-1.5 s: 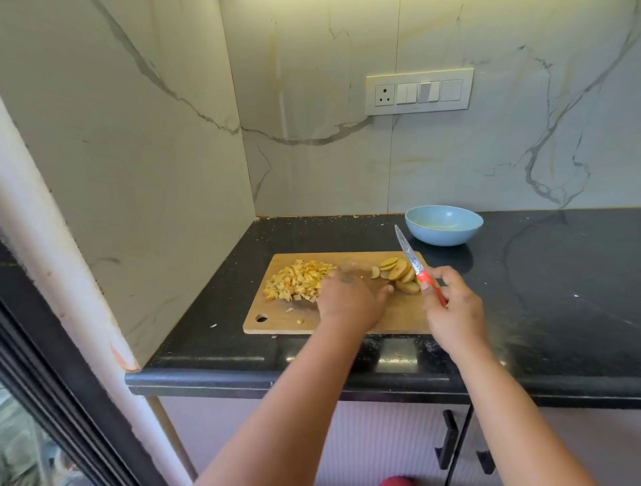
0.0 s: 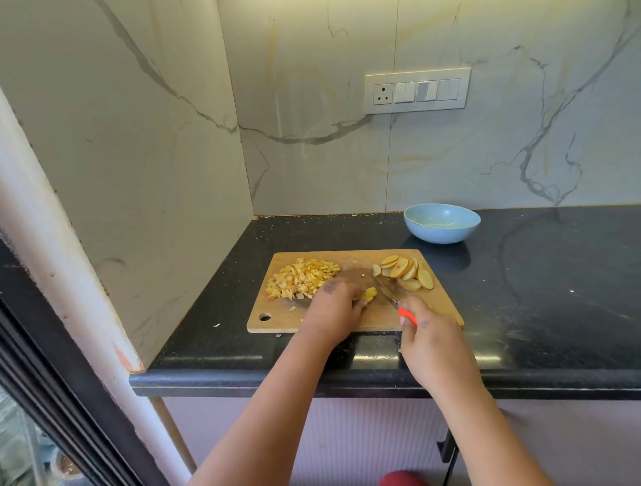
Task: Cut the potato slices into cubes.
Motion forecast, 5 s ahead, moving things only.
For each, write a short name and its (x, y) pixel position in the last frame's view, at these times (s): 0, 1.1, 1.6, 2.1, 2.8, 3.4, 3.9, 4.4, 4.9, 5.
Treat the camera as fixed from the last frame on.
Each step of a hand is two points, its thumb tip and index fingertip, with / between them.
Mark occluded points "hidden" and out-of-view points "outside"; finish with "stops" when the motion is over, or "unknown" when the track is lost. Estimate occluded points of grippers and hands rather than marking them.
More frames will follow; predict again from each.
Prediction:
orange-handled knife: (395, 303) (375, 306) (374, 310) (374, 307) (398, 333) (413, 258) (416, 255) (438, 251) stops
left hand: (364, 296)/(362, 292) (361, 294)/(359, 292) (357, 296)/(356, 294) (352, 297)/(345, 286) (353, 292)/(346, 282) (394, 314)/(395, 295) (347, 253)/(341, 237) (365, 250)/(367, 241) (402, 280)/(406, 240) (404, 277)/(408, 247)
right hand: (404, 313)/(396, 304) (395, 320)/(379, 306) (385, 324)/(377, 314) (382, 319)/(378, 315) (410, 341)/(403, 341) (420, 270)/(416, 266) (423, 267)/(419, 262) (445, 262)/(442, 255) stops

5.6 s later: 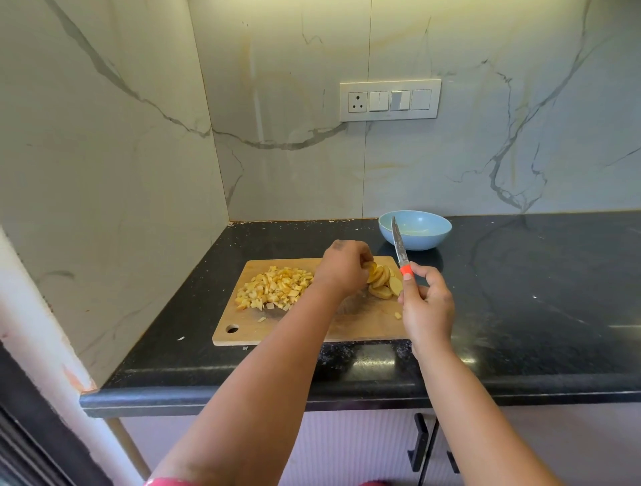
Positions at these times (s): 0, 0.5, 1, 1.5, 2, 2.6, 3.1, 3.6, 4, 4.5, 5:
orange-handled knife: (403, 259) (402, 258) (401, 260) (401, 259) (400, 259) (389, 272) (358, 321) (340, 302) (378, 326) (356, 318) (358, 317)
stack of potato slices: (371, 269) (363, 264) (370, 265) (371, 269) (351, 257) (338, 304) stops
left hand: (365, 264)/(370, 258) (352, 257)/(354, 256) (359, 260)/(369, 247) (370, 271)/(364, 266) (357, 258)/(348, 259) (332, 305)/(335, 284) (340, 301)/(332, 297) (339, 300)/(332, 300) (340, 303)/(331, 300) (329, 300)/(331, 298) (332, 300)/(331, 298)
right hand: (409, 271)/(408, 262) (409, 271)/(407, 263) (406, 272)/(404, 264) (407, 273)/(405, 264) (406, 272)/(404, 263) (394, 284)/(390, 278) (368, 336)/(359, 326) (349, 325)/(346, 312) (404, 325)/(394, 326) (371, 332)/(360, 320) (382, 312)/(379, 305)

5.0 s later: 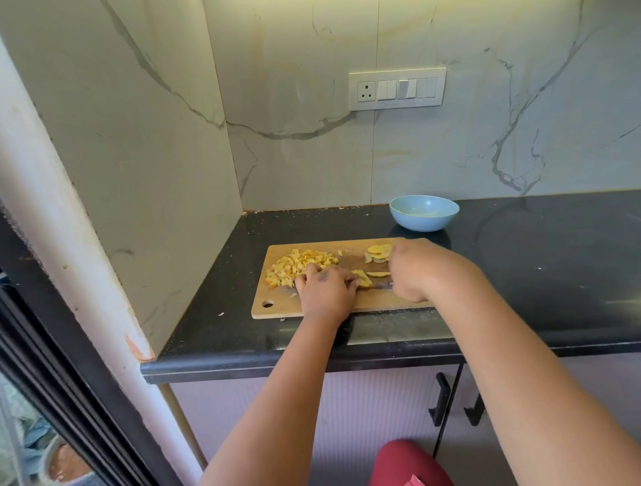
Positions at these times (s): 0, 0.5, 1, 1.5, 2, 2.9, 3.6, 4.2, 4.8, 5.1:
orange-handled knife: (387, 286) (384, 289) (366, 277) (392, 294) (375, 290) (401, 250) (412, 245) stops
stack of potato slices: (362, 279) (361, 280) (361, 279) (363, 279) (360, 279) (363, 279) (388, 273) (382, 274) (376, 275) (373, 276)
left hand: (357, 275)/(354, 275) (349, 274)/(351, 274) (351, 274)/(351, 275) (351, 276)/(352, 275) (336, 280)/(348, 275) (343, 277)/(347, 274) (380, 266)/(376, 268) (376, 264)/(369, 270) (374, 275)/(360, 261) (368, 280)/(371, 272)
right hand: (410, 279)/(405, 275) (396, 300)/(386, 291) (388, 294)/(376, 284) (410, 303)/(399, 296) (386, 297)/(379, 293) (413, 252)/(408, 253) (417, 256)/(415, 250) stops

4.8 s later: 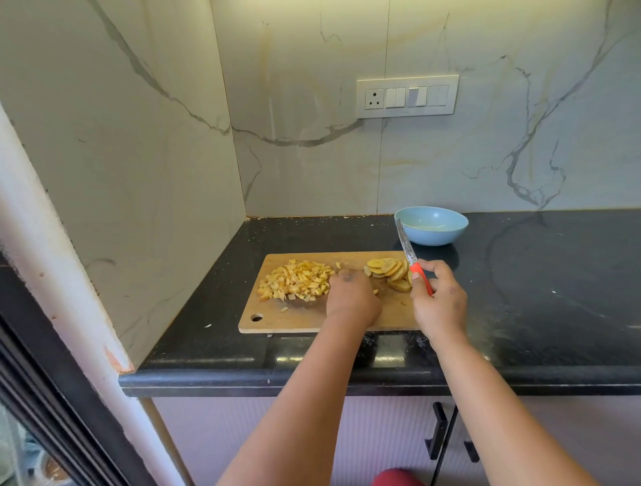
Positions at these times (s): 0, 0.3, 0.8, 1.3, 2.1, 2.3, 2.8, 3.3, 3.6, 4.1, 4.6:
orange-handled knife: (412, 259) (411, 259) (410, 260) (393, 308) (381, 309) (378, 301) (405, 305) (376, 308) (362, 295) (402, 288) (366, 304)
left hand: (370, 292)/(358, 275) (364, 297)/(367, 288) (371, 295)/(362, 272) (368, 298)/(359, 284) (368, 298)/(361, 292) (368, 297)/(360, 293) (368, 297)/(359, 289) (363, 297)/(356, 289) (363, 295)/(356, 290) (361, 293)/(349, 279) (357, 293)/(353, 287)
right hand: (417, 271)/(415, 265) (416, 270)/(414, 264) (415, 271)/(415, 266) (402, 318)/(396, 310) (393, 324)/(385, 315) (389, 319)/(381, 313) (420, 311)/(412, 307) (390, 320)/(382, 316) (381, 318)/(375, 309) (414, 298)/(407, 294) (387, 321)/(369, 312)

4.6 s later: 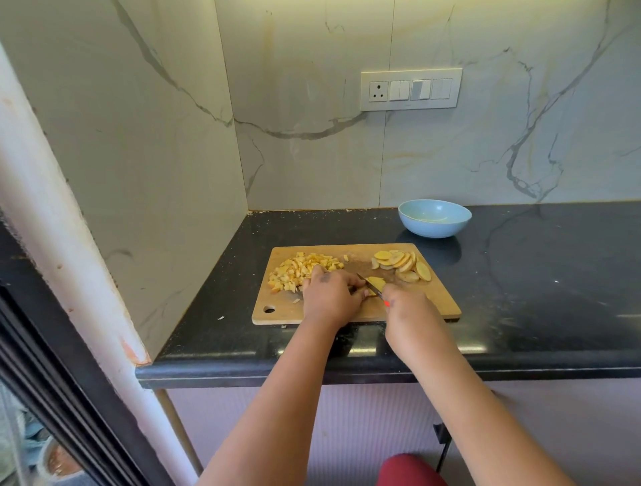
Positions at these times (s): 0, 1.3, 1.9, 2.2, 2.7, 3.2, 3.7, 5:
orange-handled knife: (380, 295) (384, 303) (423, 251) (421, 255) (420, 255) (464, 251) (451, 252) (442, 251)
left hand: (368, 284)/(363, 279) (357, 286)/(354, 277) (346, 279)/(356, 270) (405, 301)/(405, 281) (345, 256)/(328, 241) (351, 268)/(353, 248) (397, 285)/(397, 288) (372, 254)/(376, 256)
right hand: (401, 311)/(383, 302) (410, 320)/(389, 309) (431, 261)/(426, 257) (430, 265)/(424, 262) (427, 265)/(422, 264) (470, 262)/(468, 254) (456, 261)/(453, 256) (450, 259)/(445, 253)

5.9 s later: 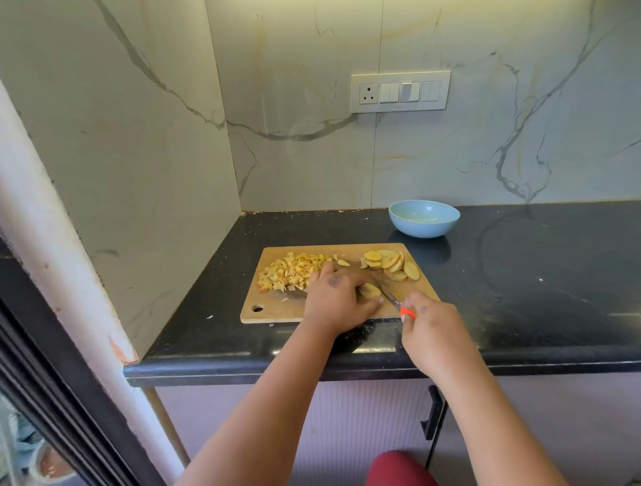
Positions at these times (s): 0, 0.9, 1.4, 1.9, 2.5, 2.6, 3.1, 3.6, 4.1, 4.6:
orange-handled knife: (397, 304) (386, 295) (376, 297) (402, 290) (418, 279) (415, 281) (412, 280) (410, 280) (402, 289) (383, 300)
left hand: (380, 294)/(370, 281) (358, 284)/(358, 287) (351, 286)/(356, 286) (354, 284)/(353, 287) (353, 289)/(363, 282) (368, 289)/(370, 277) (355, 280)/(352, 281) (354, 289)/(356, 286) (362, 286)/(361, 278) (357, 284)/(356, 284)
right hand: (408, 311)/(403, 309) (411, 302)/(399, 295) (394, 314)/(383, 305) (416, 286)/(412, 290) (429, 287)/(423, 285) (424, 291)/(419, 287) (418, 293)/(415, 284) (417, 295)/(413, 287) (411, 301)/(406, 295) (390, 310)/(387, 311)

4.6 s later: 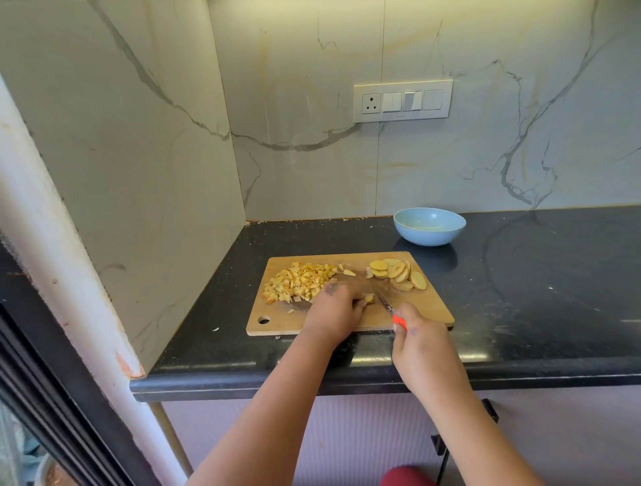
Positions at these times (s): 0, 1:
orange-handled knife: (391, 312) (378, 317)
right hand: (398, 321)/(394, 323) (397, 333)/(385, 331)

